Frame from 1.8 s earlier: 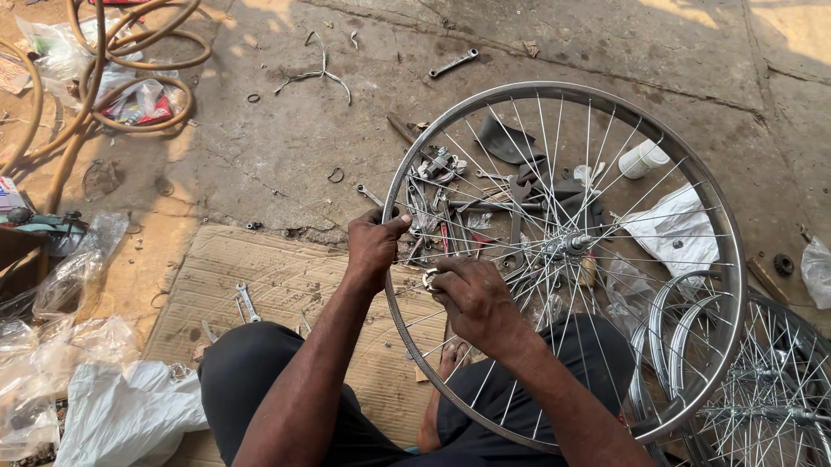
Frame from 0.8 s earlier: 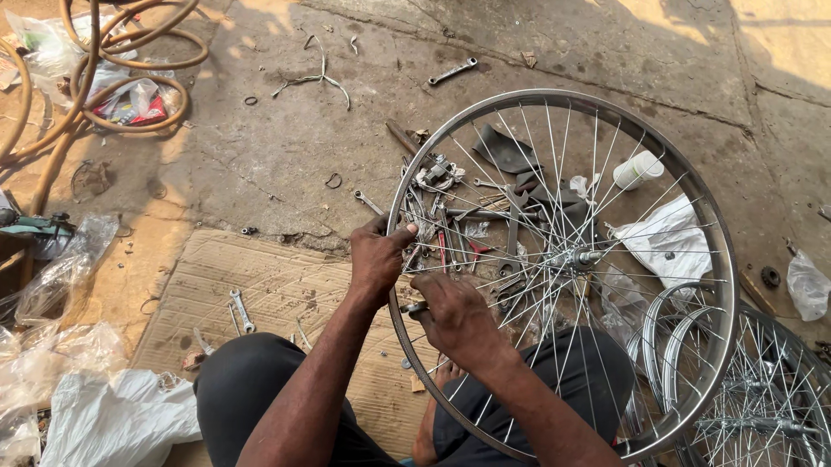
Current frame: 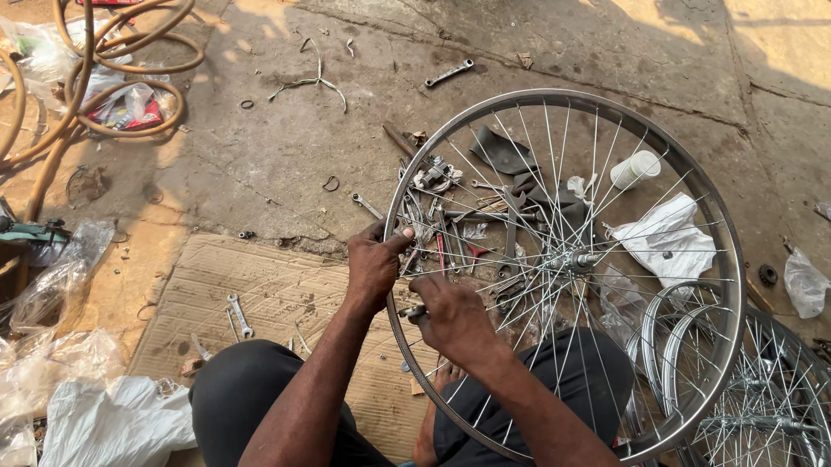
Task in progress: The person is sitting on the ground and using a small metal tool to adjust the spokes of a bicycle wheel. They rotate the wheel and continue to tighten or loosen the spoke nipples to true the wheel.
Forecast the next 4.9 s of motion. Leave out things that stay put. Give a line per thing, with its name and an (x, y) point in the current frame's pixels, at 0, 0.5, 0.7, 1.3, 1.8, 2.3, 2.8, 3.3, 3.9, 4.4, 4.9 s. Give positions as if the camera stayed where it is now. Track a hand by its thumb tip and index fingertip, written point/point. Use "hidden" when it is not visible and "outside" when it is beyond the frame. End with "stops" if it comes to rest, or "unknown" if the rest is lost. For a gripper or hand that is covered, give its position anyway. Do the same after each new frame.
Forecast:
silver spoked bicycle wheel: (567, 265) (551, 277) (572, 275) (568, 275) (577, 275) (572, 274) (569, 275) (568, 277) (561, 284) (599, 270) (557, 251)
small round metal spoke wrench: (414, 313) (406, 352) (424, 320) (420, 331) (419, 334) (411, 331) (411, 333) (427, 329) (419, 366) (455, 353) (438, 348)
right hand: (420, 310)/(419, 293) (418, 366)/(408, 340) (426, 345)/(427, 334) (420, 340)/(415, 318) (418, 333)/(415, 315) (411, 351)/(414, 337) (419, 353)/(415, 327) (419, 338)/(432, 327) (415, 373)/(424, 363) (470, 356)/(457, 343) (443, 368)/(441, 354)

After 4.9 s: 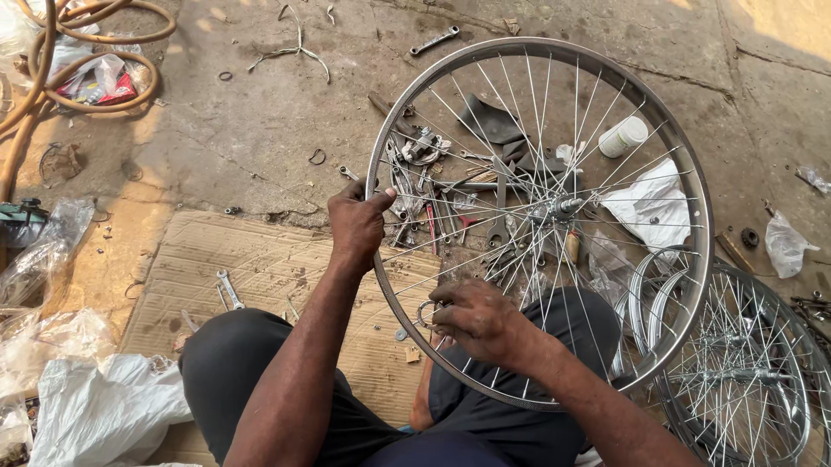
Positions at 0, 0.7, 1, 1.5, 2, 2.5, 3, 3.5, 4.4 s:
silver spoked bicycle wheel: (547, 215) (544, 217) (545, 219) (545, 217) (546, 216) (545, 219) (543, 218) (524, 221) (522, 226)
small round metal spoke wrench: (431, 313) (430, 315) (427, 319) (426, 320) (430, 322) (427, 321) (417, 321) (396, 334) (386, 302)
left hand: (393, 192)/(383, 180) (393, 194)/(383, 183) (393, 193)/(382, 182) (392, 193)/(384, 181) (395, 194)/(386, 179) (396, 195)/(388, 186) (387, 195)/(377, 184) (364, 206)/(352, 194) (375, 179)/(364, 183)
right hand: (436, 332)/(434, 318) (435, 330)/(429, 308) (425, 319)/(426, 311) (442, 328)/(429, 315) (436, 341)/(426, 314) (438, 326)/(426, 308) (432, 307)/(415, 299) (406, 324)/(394, 317) (387, 299)/(382, 296)

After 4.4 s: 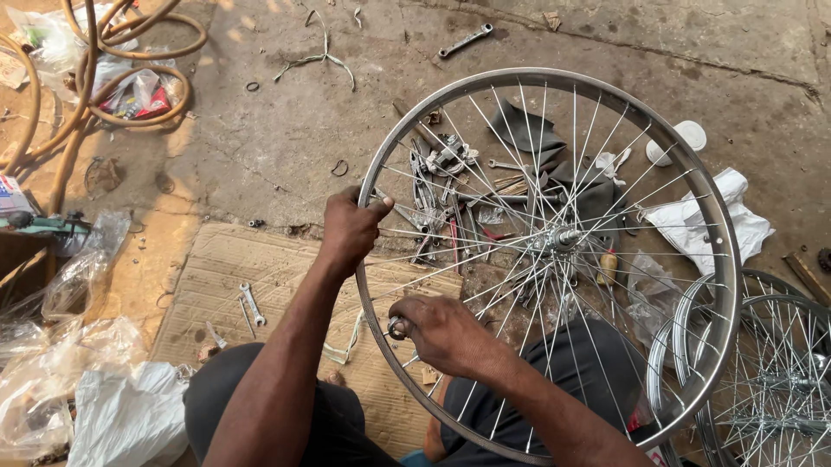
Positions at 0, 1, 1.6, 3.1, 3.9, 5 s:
silver spoked bicycle wheel: (549, 250) (568, 247) (609, 238) (499, 161) (350, 96) (408, 147)
small round metal spoke wrench: (399, 327) (416, 342) (415, 341) hidden hidden hidden
left hand: (393, 197)/(382, 199) (394, 208)/(390, 210) (391, 203)/(383, 189) (263, 192)/(233, 191) (221, 261)/(172, 262) (176, 217)/(170, 224)
right hand: (399, 324)/(396, 320) (427, 349)/(423, 334) (425, 348)/(417, 326) (522, 154)/(508, 140) (355, 99)/(344, 80) (256, 153)/(278, 159)

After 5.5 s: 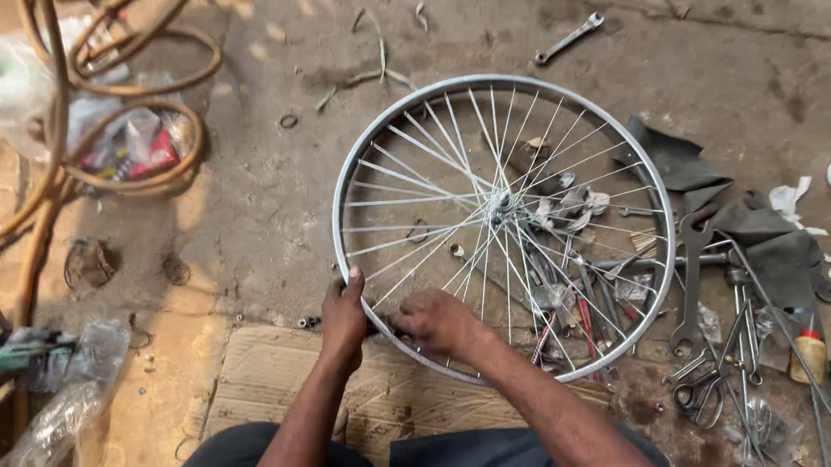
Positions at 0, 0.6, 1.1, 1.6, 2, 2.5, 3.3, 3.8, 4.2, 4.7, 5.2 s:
silver spoked bicycle wheel: (504, 218) (534, 263) (561, 280) (562, 283) (557, 285) (563, 280) (554, 286) (558, 287) (561, 282) stops
small round metal spoke wrench: hidden (426, 332) (440, 327) (410, 340) (404, 341) (411, 344) (402, 335) (412, 337) (412, 331) (424, 318) (411, 332)
left hand: (360, 271)/(358, 274) (393, 265)/(370, 239) (410, 249)/(399, 234) (402, 257)/(397, 242) (389, 254)/(390, 241) (371, 251)/(390, 249) (381, 259)/(382, 252) (388, 255)/(389, 248) (387, 252)/(393, 248) (401, 254)/(400, 251) (388, 252)/(401, 260)
right hand: (410, 324)/(393, 321) (432, 335)/(423, 319) (445, 337)/(439, 317) (408, 347)/(408, 336) (429, 340)/(421, 334) (410, 361)/(413, 338) (400, 361)/(406, 349) (411, 348)/(408, 323) (417, 337)/(415, 324) (429, 328)/(428, 314) (421, 327)/(416, 321)

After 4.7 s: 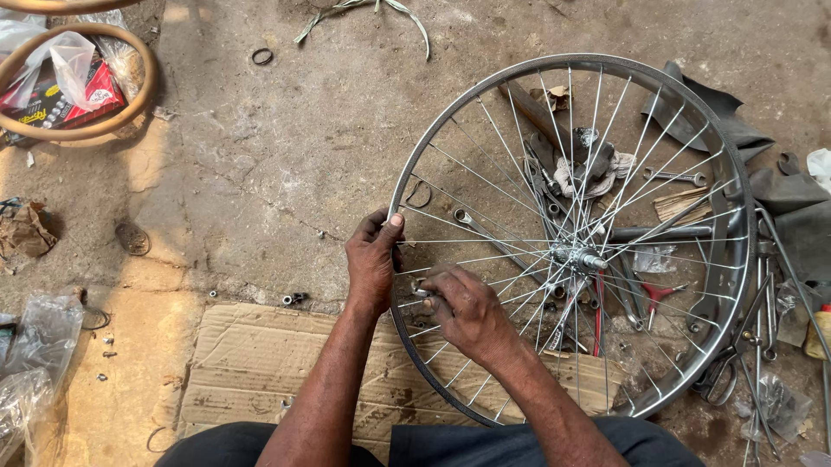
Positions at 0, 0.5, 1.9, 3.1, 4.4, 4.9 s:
small round metal spoke wrench: (423, 291) (407, 304) (405, 317) (412, 306) (410, 308) (417, 307)
left hand: (398, 220)/(395, 216) (383, 218)/(396, 226) (380, 225)/(394, 233) (353, 217)/(385, 222) (364, 212)/(391, 220) (377, 211)/(400, 221)
right hand: (428, 302)/(427, 287) (419, 299)/(413, 292) (422, 314)/(412, 296) (412, 333)/(413, 323) (432, 302)/(422, 294) (423, 318)/(424, 301)

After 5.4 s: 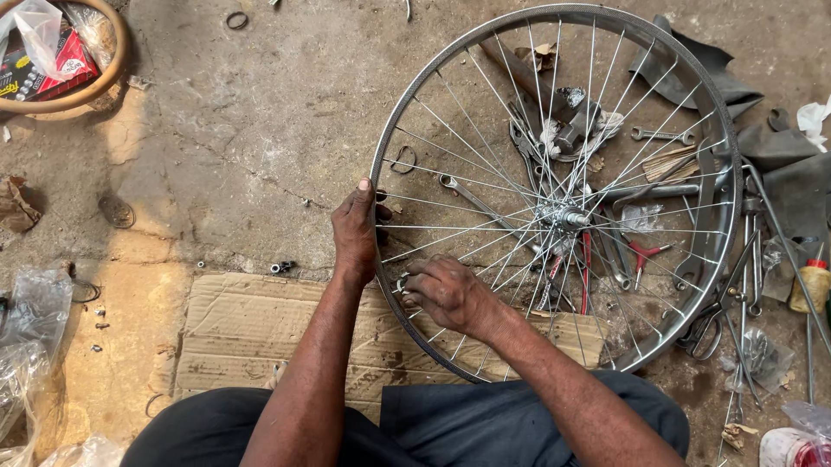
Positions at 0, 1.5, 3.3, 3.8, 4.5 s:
left hand: (366, 181)/(383, 197) (375, 182)/(389, 199) (58, 316)/(138, 284) unknown
right hand: (411, 300)/(412, 289) (411, 280)/(421, 279) unknown

